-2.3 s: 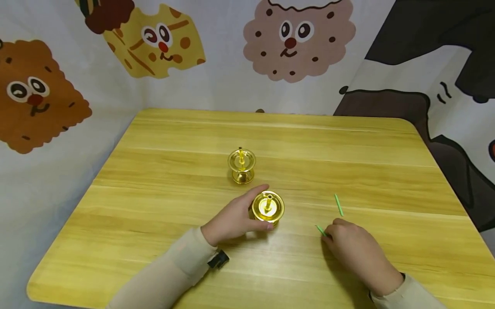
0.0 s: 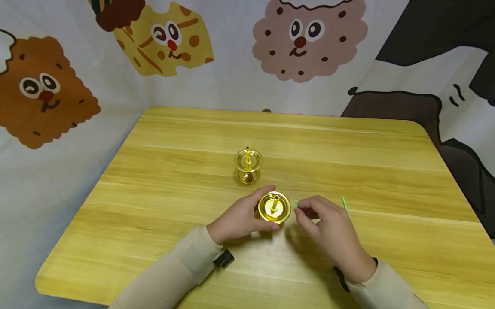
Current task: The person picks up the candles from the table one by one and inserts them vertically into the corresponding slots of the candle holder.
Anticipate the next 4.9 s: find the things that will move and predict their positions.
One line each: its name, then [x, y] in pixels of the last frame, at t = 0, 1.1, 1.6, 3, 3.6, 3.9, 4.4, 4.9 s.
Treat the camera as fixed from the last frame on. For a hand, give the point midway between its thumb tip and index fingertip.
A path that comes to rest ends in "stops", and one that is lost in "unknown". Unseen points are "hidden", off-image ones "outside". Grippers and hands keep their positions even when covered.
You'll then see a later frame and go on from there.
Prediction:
thin green candle: [296, 205] [285, 192] [282, 189] [276, 194] stops
left hand: [278, 206] [278, 206] [278, 206] [276, 204] [268, 198] [256, 186] [234, 160] [239, 153]
right hand: [300, 211] [287, 198] [284, 195] [282, 199] [297, 201] [305, 205] [315, 209] [330, 208]

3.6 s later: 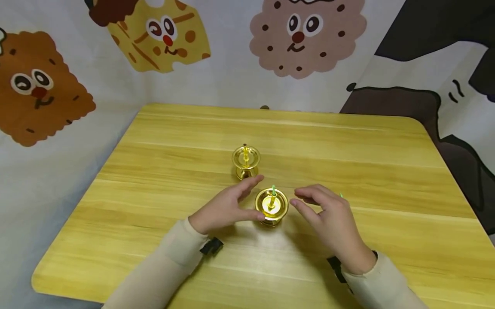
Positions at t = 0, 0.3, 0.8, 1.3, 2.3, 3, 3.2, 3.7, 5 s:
thin green candle: [342, 197] [342, 197] [342, 197] [339, 199] [334, 202] [327, 200] [318, 192] [298, 179] [253, 144]
left hand: [265, 196] [253, 184] [231, 158] [236, 150] [248, 155] stops
right hand: [294, 199] [302, 202] [313, 206] [328, 206] [340, 211] [334, 207] [326, 198] [307, 185] [260, 150]

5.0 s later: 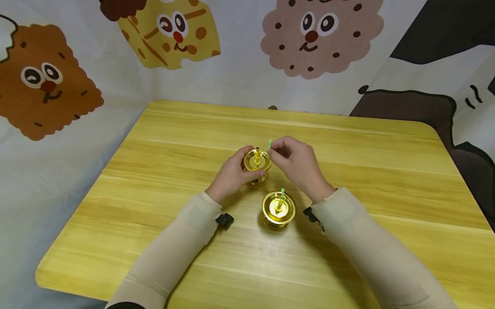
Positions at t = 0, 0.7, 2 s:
thin green candle: [269, 147] [261, 140] [258, 145]
right hand: [270, 152] [263, 142] [265, 147]

